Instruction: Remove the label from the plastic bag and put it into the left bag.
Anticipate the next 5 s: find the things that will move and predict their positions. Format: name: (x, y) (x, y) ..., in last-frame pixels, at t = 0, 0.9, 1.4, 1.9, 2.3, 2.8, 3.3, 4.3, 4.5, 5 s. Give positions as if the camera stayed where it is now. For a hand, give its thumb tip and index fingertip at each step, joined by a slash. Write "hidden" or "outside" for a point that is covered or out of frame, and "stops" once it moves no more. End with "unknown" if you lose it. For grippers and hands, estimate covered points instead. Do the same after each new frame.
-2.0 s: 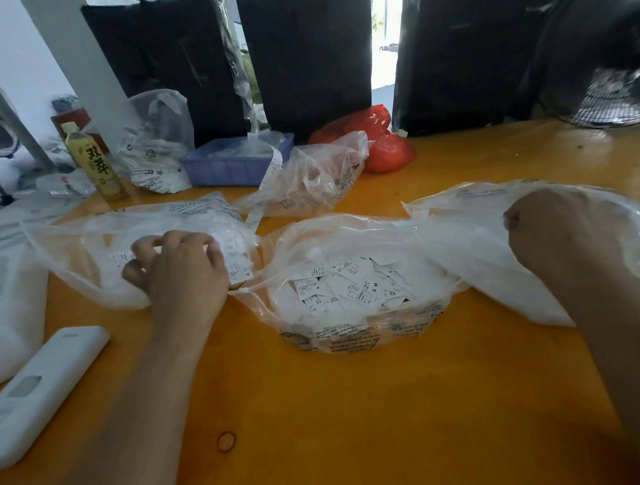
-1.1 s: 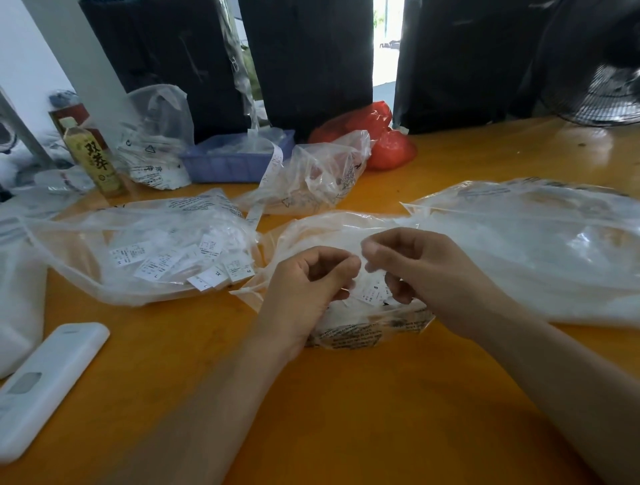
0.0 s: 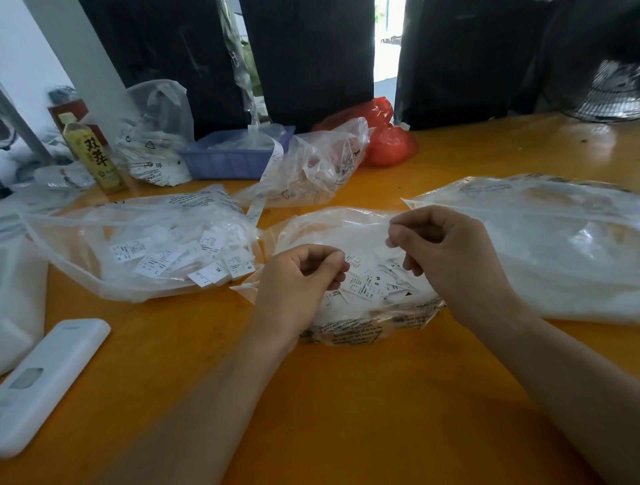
white printed label: hidden hidden hidden (396, 244) (388, 253) (366, 259) (394, 218) (354, 264) (347, 268) (327, 248)
small clear pouch: (366, 248) (348, 263) (336, 253) (333, 256) (338, 259) (350, 268) (347, 255) (352, 265) (347, 268) (327, 248)
left hand: (339, 254)/(341, 253) (332, 246)/(335, 247) (326, 253)/(320, 249) (333, 251)/(331, 248) (337, 248)/(331, 251) (353, 260)/(353, 253) (343, 250)/(348, 246) (346, 252)/(348, 245) (346, 251)/(347, 245) (326, 252)/(322, 225)
right hand: (395, 227)/(395, 222) (360, 254)/(367, 271) (352, 270)/(356, 263) (391, 222)/(389, 241) (398, 232)/(379, 231) (357, 261)/(361, 269) (403, 215)/(404, 214) (377, 244)/(377, 241) (364, 251)/(357, 254) (384, 237)/(384, 233)

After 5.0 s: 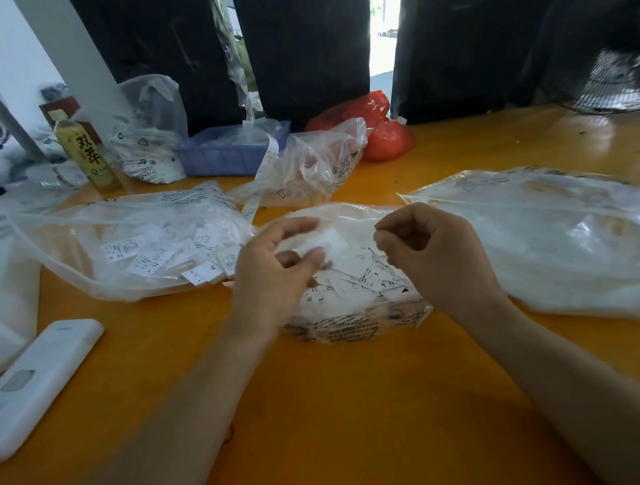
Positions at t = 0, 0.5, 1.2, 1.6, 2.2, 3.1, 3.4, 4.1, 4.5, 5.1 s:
white printed label: hidden hidden hidden hidden hidden hidden hidden (391, 271) (391, 248) (380, 223)
small clear pouch: hidden hidden hidden (438, 182) (350, 260) (325, 253) (330, 252) (334, 258) (335, 256) (337, 253)
left hand: (321, 249)/(316, 221) (182, 260)/(186, 249) (302, 234)/(319, 228) (327, 246)/(350, 244) (345, 247)/(347, 245) (329, 230)/(329, 245) (343, 256)/(338, 232) (334, 249)/(337, 244) (330, 249)/(334, 243) (330, 244)/(344, 245)
right hand: (379, 232)/(379, 229) (517, 227)/(509, 232) (474, 217)/(528, 244) (448, 183)/(458, 217) (359, 244)/(359, 255) (379, 253)/(384, 265) (387, 250)/(389, 265) (374, 270)/(369, 257) (384, 246)/(391, 246) (384, 232)/(378, 232)

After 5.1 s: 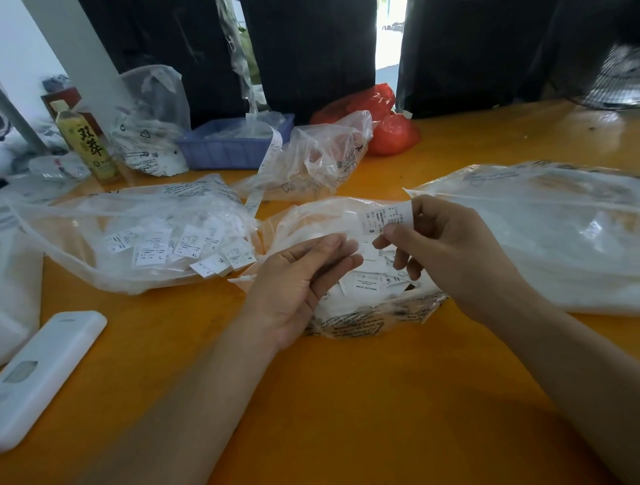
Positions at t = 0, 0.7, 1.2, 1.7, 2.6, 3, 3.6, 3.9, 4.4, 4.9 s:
large clear bag of packed labels: (146, 234) (146, 234) (146, 234) (146, 234) (146, 234) (146, 234) (146, 234) (146, 234) (146, 234) (143, 215)
white printed label: (387, 217) (385, 224) (382, 226) (380, 229) (374, 237) (364, 253) (345, 258) (347, 264) (215, 243) hidden
small clear pouch: (343, 247) (344, 249) (342, 248) (342, 248) (345, 254) (352, 259) (345, 258) (347, 264) (215, 243) hidden
left hand: (336, 238)/(350, 239) (340, 239)/(350, 237) (338, 237)/(347, 235) (338, 235)/(347, 232) (347, 242)/(351, 233) (351, 246)/(351, 232) (348, 242)/(351, 231) (350, 246)/(350, 230) (207, 241)/(205, 224) (189, 254)/(193, 226)
right hand: (391, 226)/(385, 226) (390, 222)/(388, 243) (388, 226)/(387, 247) (384, 231)/(383, 250) (383, 233)/(382, 255) (367, 244)/(379, 268) (354, 251)/(355, 254) (367, 234)/(376, 238) (384, 227)/(384, 229) (303, 271)/(287, 256)

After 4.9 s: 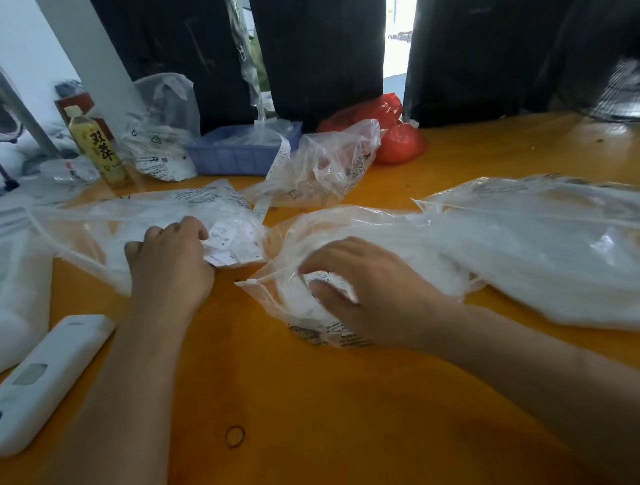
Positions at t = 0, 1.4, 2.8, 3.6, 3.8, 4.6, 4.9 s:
large clear bag of packed labels: (158, 222) (156, 228) (167, 238) stops
small clear pouch: hidden hidden hidden hidden (494, 198) (367, 260) (361, 261)
left hand: (199, 260)/(203, 232) (205, 236)/(204, 228) (317, 189)/(321, 204) (355, 258)/(363, 268) (356, 248)/(365, 257) (351, 251)/(356, 255) (346, 249)/(348, 242)
right hand: (314, 280)/(298, 265) (207, 173)/(193, 177) (346, 190)/(340, 194) (531, 230)/(542, 237) (497, 201)/(518, 215) (381, 240)/(383, 261) (375, 243)/(372, 260)

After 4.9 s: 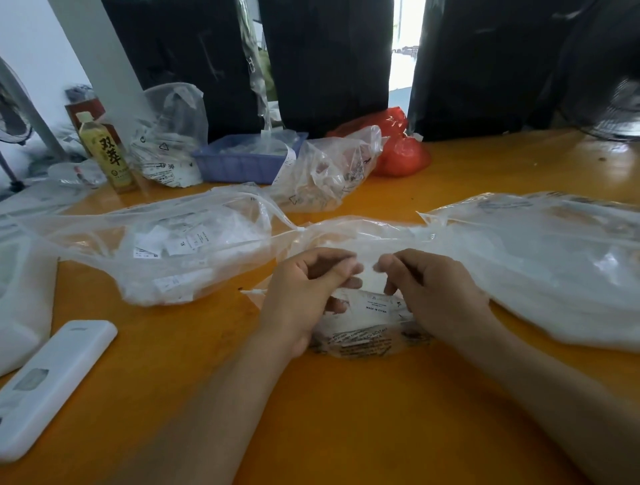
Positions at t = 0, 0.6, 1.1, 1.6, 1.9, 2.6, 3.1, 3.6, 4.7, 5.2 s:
white printed label: hidden (393, 271) (403, 247) (414, 254) (405, 257) (389, 269) (369, 274) (368, 276) (261, 212) hidden
small clear pouch: (366, 274) (348, 266) (360, 267) (364, 269) (366, 272) (365, 283) (365, 278) (366, 278) (261, 212) hidden
left hand: (351, 262)/(353, 255) (343, 255)/(347, 248) (350, 257)/(353, 252) (352, 269)/(358, 257) (358, 273)/(364, 260) (362, 271)/(368, 261) (357, 265)/(363, 254) (359, 264)/(363, 253) (253, 220)/(266, 203) (199, 231)/(188, 247)
right hand: (381, 257)/(376, 273) (402, 256)/(398, 263) (404, 249)/(413, 258) (406, 255)/(407, 248) (403, 252)/(397, 252) (399, 258)/(378, 259) (386, 271)/(385, 260) (383, 273)/(384, 257) (411, 249)/(415, 236) (495, 224)/(492, 240)

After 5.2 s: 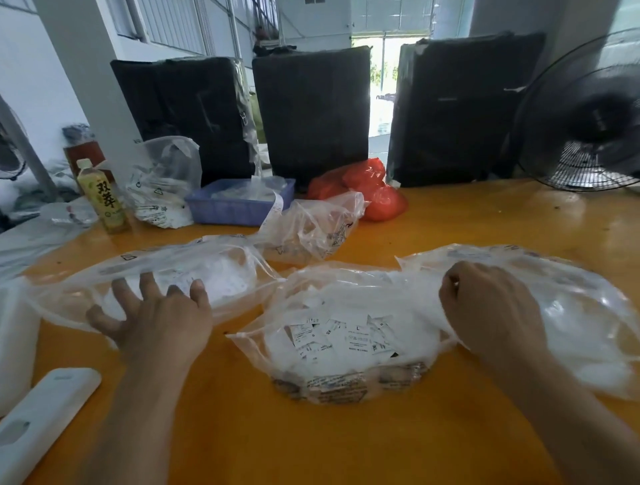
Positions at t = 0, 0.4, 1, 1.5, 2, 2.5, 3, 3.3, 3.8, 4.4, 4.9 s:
white printed label: hidden hidden hidden hidden hidden hidden hidden (377, 292) (390, 285) (364, 300) (367, 303)
small clear pouch: hidden hidden hidden (400, 275) (352, 314) (328, 307) (334, 309) (330, 307) (339, 309) (348, 317) (350, 318)
left hand: (189, 280)/(177, 294) (321, 307)/(319, 304) (322, 308)/(330, 315) (334, 308)/(331, 316) (336, 308)/(332, 311) (320, 303)/(321, 298) (329, 305)/(334, 296) (322, 299)/(323, 295) (334, 309)/(337, 298) (347, 317)/(346, 307) (345, 320)/(346, 309)
right hand: (455, 275)/(453, 289) (510, 308)/(498, 319) (497, 292)/(489, 309) (417, 276)/(412, 277) (372, 303)/(367, 308) (369, 307)/(356, 294) (361, 305)/(361, 309) (387, 296)/(388, 302) (383, 292)/(380, 297) (367, 301)/(369, 288) (372, 301)/(371, 294)

